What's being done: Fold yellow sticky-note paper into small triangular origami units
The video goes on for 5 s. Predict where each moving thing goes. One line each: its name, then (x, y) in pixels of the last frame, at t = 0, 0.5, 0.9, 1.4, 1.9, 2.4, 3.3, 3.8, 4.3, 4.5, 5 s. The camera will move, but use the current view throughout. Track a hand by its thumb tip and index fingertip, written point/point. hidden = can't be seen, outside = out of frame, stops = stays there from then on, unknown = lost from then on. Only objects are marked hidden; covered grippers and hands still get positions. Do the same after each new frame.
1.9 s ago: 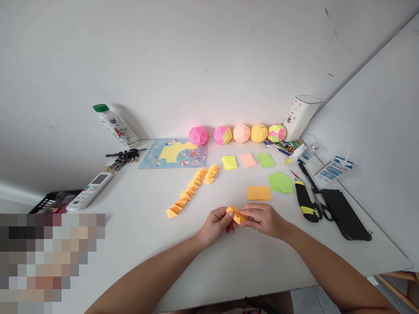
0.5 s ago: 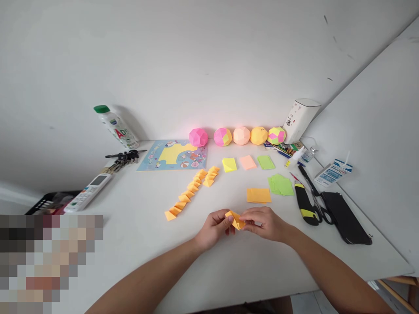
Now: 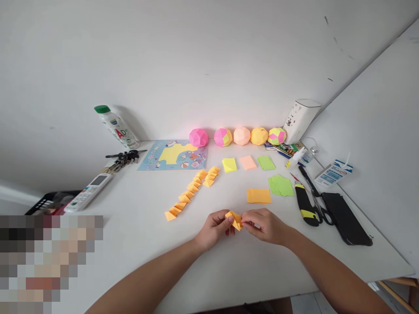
left hand: (234, 217)/(236, 228) (234, 218)/(236, 227) (234, 216)/(235, 228) (233, 213)/(233, 225) (236, 215)/(235, 228) (237, 216)/(240, 224) (240, 223)/(246, 225) (240, 223)/(241, 229) (238, 220)/(237, 227) (238, 219)/(237, 226) (236, 218)/(234, 225)
right hand: (246, 224)/(244, 229) (247, 223)/(246, 227) (241, 224)/(242, 227) (241, 230)/(236, 228) (240, 226)/(235, 230) (243, 221)/(238, 228) (239, 221)/(243, 221) (238, 219)/(242, 224) (240, 226)/(243, 228) (243, 226)/(243, 228) (244, 225)/(244, 227)

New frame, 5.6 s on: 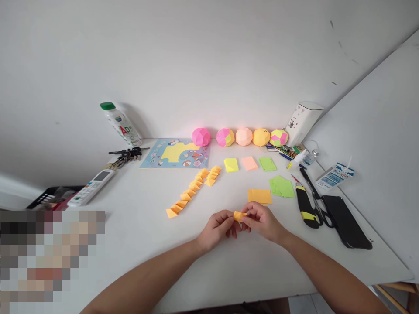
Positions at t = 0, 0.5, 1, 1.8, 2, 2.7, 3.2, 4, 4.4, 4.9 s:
left hand: (236, 217)/(238, 224) (235, 213)/(238, 218) (236, 217)/(239, 211) (239, 221)/(244, 214) (238, 221)/(242, 214) (238, 226)/(243, 214) (239, 223)/(241, 211) (234, 213)/(230, 222) (236, 217)/(233, 225) (237, 217)/(235, 223)
right hand: (242, 218)/(243, 216) (242, 220)/(244, 223) (245, 221)/(239, 226) (241, 220)/(241, 222) (242, 218)/(242, 215) (246, 227)/(239, 211) (243, 219)/(239, 211) (243, 227)/(238, 229) (243, 224)/(240, 229) (241, 223)/(241, 227)

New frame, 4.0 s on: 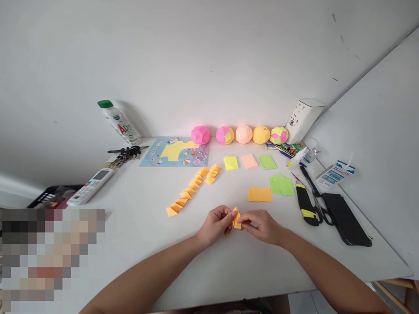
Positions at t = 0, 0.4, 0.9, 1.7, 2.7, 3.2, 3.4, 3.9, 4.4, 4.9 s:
folded yellow-orange origami unit: (237, 219) (237, 216) (238, 214) (239, 213) (238, 213) (237, 212) (237, 213) (238, 210) (236, 210) (231, 191)
left hand: (234, 211)/(230, 220) (236, 215)/(233, 223) (237, 215)/(235, 221) (239, 219)/(236, 226) (232, 206)/(230, 220) (231, 204)/(230, 218) (233, 204)/(230, 218) (234, 205)/(235, 209) (233, 205)/(231, 209) (246, 239)/(250, 231)
right hand: (243, 225)/(238, 226) (243, 222)/(240, 227) (242, 221)/(241, 225) (242, 218)/(243, 214) (244, 215)/(239, 211) (244, 213)/(239, 208) (242, 214)/(239, 213) (241, 213)/(240, 210) (242, 212)/(242, 218) (236, 192)/(237, 199)

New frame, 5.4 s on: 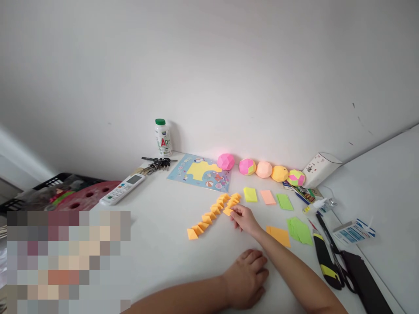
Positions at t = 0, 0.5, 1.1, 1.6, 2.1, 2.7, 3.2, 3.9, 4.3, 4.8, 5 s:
yellow-orange sticky-note sheet: (282, 237) (282, 237) hidden hidden (268, 251) (260, 259) stops
left hand: (266, 294)/(268, 274) (266, 295)/(268, 276) (263, 293)/(270, 279) (262, 293)/(271, 280) (263, 259)/(264, 251) (262, 253)/(258, 258) stops
right hand: (231, 214)/(230, 212) (232, 214)/(230, 209) (275, 240)/(270, 232) (276, 235)/(270, 233) (274, 239)/(272, 239) (273, 243)/(271, 249) (276, 237)/(273, 250) (275, 247)/(272, 249) stops

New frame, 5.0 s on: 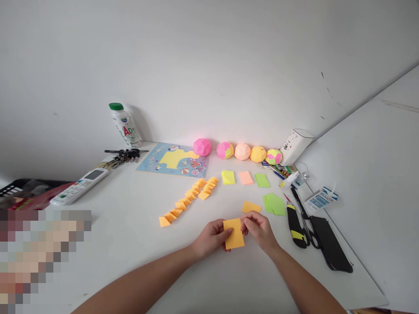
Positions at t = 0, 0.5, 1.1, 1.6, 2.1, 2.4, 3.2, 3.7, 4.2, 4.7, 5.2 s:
yellow-orange sticky-note sheet: (234, 234) (234, 234) (233, 234) (234, 234) (234, 234) (233, 235) (237, 245) (236, 249) (234, 234) (228, 226) (231, 223)
left hand: (233, 228)/(231, 234) (233, 228)/(231, 234) (234, 228)/(231, 234) (234, 228)/(231, 233) (235, 228)/(231, 234) (234, 228)/(233, 227) (227, 230)/(233, 229) (225, 233)/(230, 237) (223, 223)/(225, 224) (228, 218)/(230, 226) (228, 220)/(228, 231)
right hand: (245, 219)/(242, 223) (243, 221)/(244, 227) (244, 221)/(243, 228) (247, 221)/(246, 228) (251, 214)/(249, 230) (245, 219)/(240, 223) (236, 231)/(228, 233) (235, 235)/(228, 242) (239, 226)/(233, 224) (236, 235)/(230, 227) (235, 231)/(233, 235)

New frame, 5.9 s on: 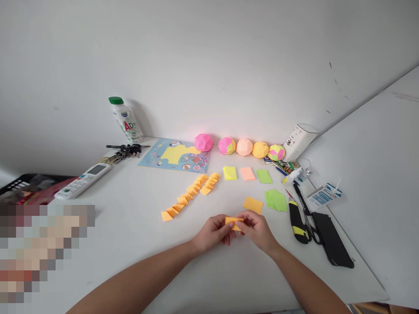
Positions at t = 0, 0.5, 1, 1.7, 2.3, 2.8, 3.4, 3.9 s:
right hand: (237, 222)/(237, 219) (238, 221)/(237, 225) (237, 222)/(237, 225) (239, 220)/(237, 224) (238, 220)/(238, 224) (238, 220)/(238, 225) (232, 226)/(235, 229) (234, 228)/(235, 233)

